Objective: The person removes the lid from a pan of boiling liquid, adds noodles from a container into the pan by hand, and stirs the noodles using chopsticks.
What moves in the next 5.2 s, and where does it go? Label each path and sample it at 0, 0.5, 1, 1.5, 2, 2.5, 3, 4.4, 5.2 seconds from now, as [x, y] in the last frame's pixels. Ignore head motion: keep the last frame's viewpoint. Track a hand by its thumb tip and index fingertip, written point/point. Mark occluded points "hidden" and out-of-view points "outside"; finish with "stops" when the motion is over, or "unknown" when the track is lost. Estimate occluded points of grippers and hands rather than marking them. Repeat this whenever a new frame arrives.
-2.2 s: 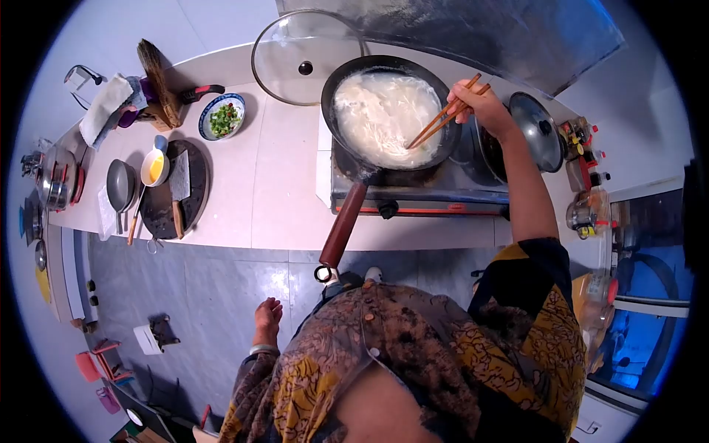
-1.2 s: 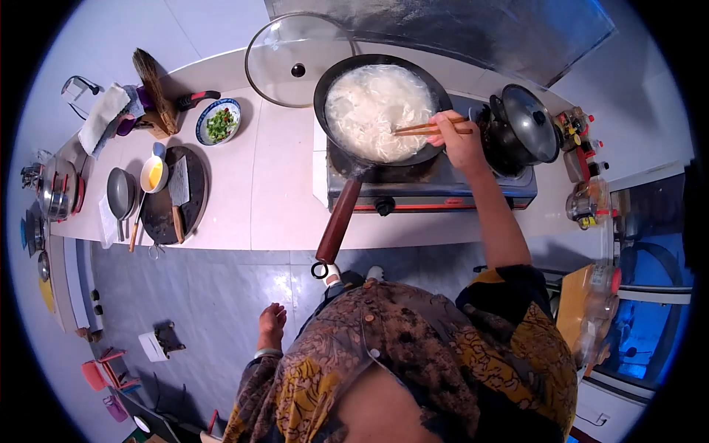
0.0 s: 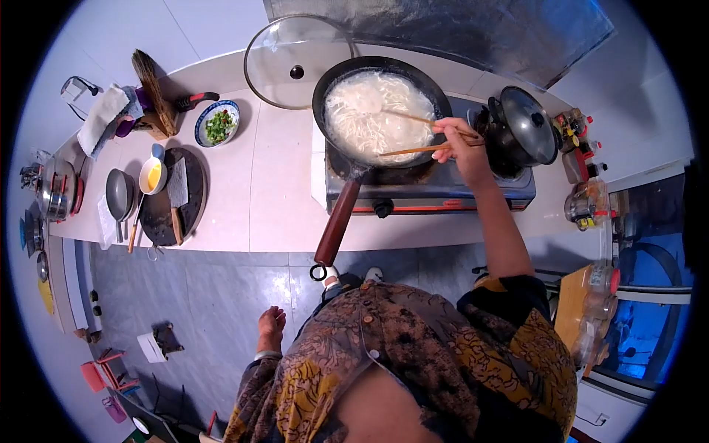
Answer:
pair of wooden chopsticks: [432, 134] [420, 108] [419, 114] [426, 116] [384, 127] [407, 138] [411, 132] [433, 142] [440, 129]
right hand: [450, 127]/[439, 126] [433, 93]/[423, 102] [459, 103]/[444, 108] [442, 108]/[431, 111] [392, 118]/[385, 120] [416, 132]/[411, 131] [422, 134]/[415, 131] [448, 136]/[440, 138] [464, 118]/[451, 122]

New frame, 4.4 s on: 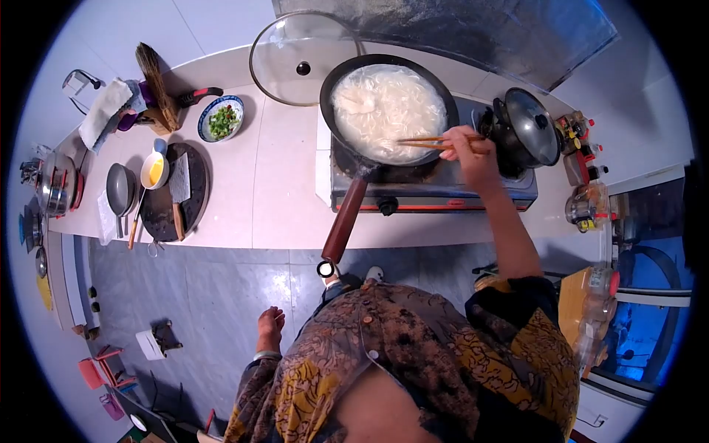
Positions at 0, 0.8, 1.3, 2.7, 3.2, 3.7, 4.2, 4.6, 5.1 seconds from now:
pair of wooden chopsticks: [441, 142] [446, 128] [483, 132] [440, 123] [426, 130] [408, 119] [435, 136] [438, 138] [391, 101]
right hand: [456, 136]/[448, 138] [471, 118]/[458, 122] [506, 125]/[494, 125] [457, 115]/[445, 119] [444, 123]/[435, 125] [414, 116]/[410, 114] [438, 131]/[431, 132] [443, 133]/[437, 135] [394, 94]/[389, 96]

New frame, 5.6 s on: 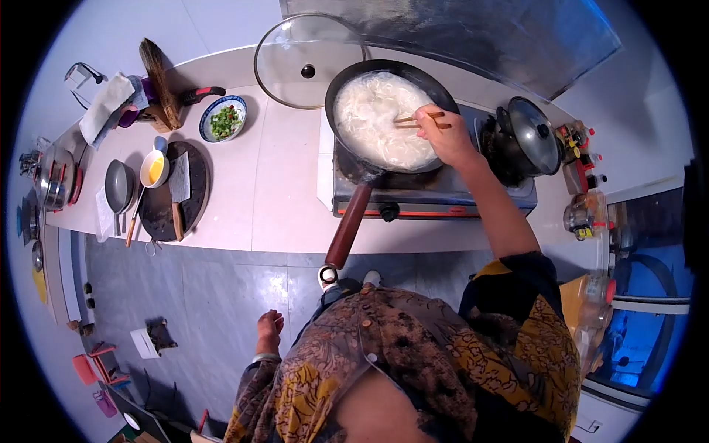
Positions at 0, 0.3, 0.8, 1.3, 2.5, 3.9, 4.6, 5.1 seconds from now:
pair of wooden chopsticks: [422, 122] [425, 125] [467, 142] [436, 144] [423, 148] [420, 111] [403, 131] [455, 119]
right hand: [422, 117]/[416, 118] [434, 115]/[426, 121] [486, 132]/[475, 132] [486, 146]/[472, 148] [433, 154]/[428, 148] [444, 88]/[430, 99] [407, 125]/[402, 127] [464, 105]/[458, 109]

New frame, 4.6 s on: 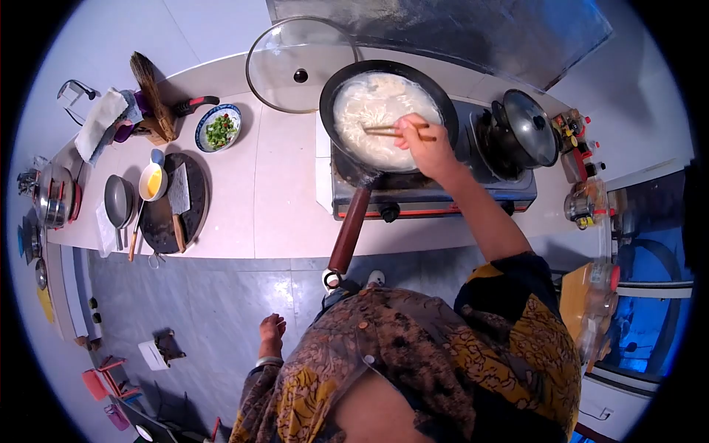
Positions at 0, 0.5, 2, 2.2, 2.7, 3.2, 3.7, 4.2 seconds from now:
pair of wooden chopsticks: [399, 132] [450, 117] [429, 148] [424, 139] [420, 98] [427, 102] [420, 77] [419, 96]
right hand: [402, 126]/[397, 128] [459, 102]/[453, 106] [440, 136]/[430, 141] [428, 136]/[422, 135] [428, 99]/[422, 96] [432, 87]/[424, 97] [440, 58]/[429, 65] [421, 74]/[416, 89]

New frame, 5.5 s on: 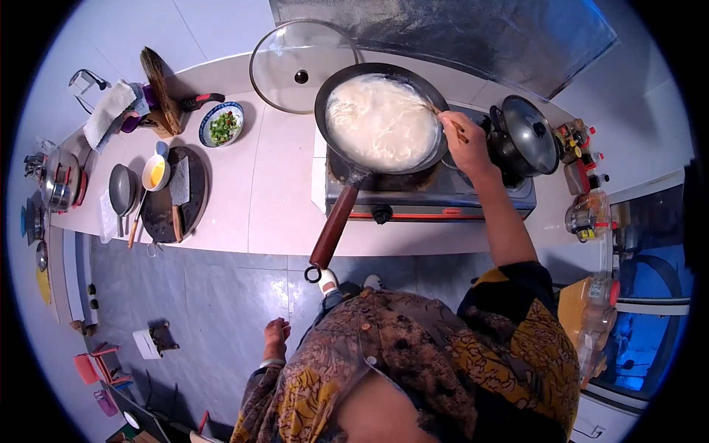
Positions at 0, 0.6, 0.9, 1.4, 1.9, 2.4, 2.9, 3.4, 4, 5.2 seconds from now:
pair of wooden chopsticks: [445, 120] [430, 141] [429, 120] [422, 137] [418, 139] [432, 156] [452, 158] [430, 148] [422, 129] [398, 112]
white noodles: [381, 122] [382, 122] [380, 123] [363, 128] [373, 123] [374, 121] [373, 121] [378, 121] [376, 122] [365, 122]
left hand: [280, 318]/[284, 319] [277, 317]/[280, 319] [271, 317]/[274, 318] [262, 322]/[266, 323] [249, 315]/[251, 316] [250, 310]/[252, 310] [254, 311]/[255, 311] [253, 311]/[254, 311] [254, 314]/[255, 313] [251, 323]/[254, 322]
right hand: [446, 122]/[443, 115] [448, 128]/[437, 131] [440, 119]/[433, 117] [442, 112]/[431, 121] [429, 124]/[420, 132] [444, 144]/[436, 147] [480, 155]/[468, 154] [478, 168]/[465, 163] [435, 118]/[425, 122] [401, 104]/[398, 107]

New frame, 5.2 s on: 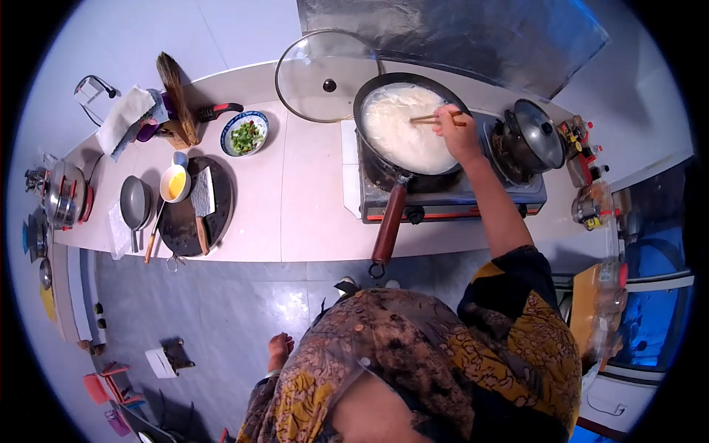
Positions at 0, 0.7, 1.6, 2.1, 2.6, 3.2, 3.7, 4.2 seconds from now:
pair of wooden chopsticks: [438, 119] [428, 104] [457, 156] [462, 151] [483, 150] [438, 137] [440, 146] [458, 156]
left hand: [284, 333]/[286, 333] [284, 320]/[287, 322] [278, 314]/[280, 315] [284, 322]/[285, 322] [293, 326]/[294, 326] stops
right hand: [441, 111]/[436, 114] [434, 95]/[429, 98] [487, 141]/[476, 148] [502, 164]/[492, 163] [515, 153]/[503, 151] [458, 126]/[450, 130] [453, 134]/[444, 138] [473, 152]/[465, 152]

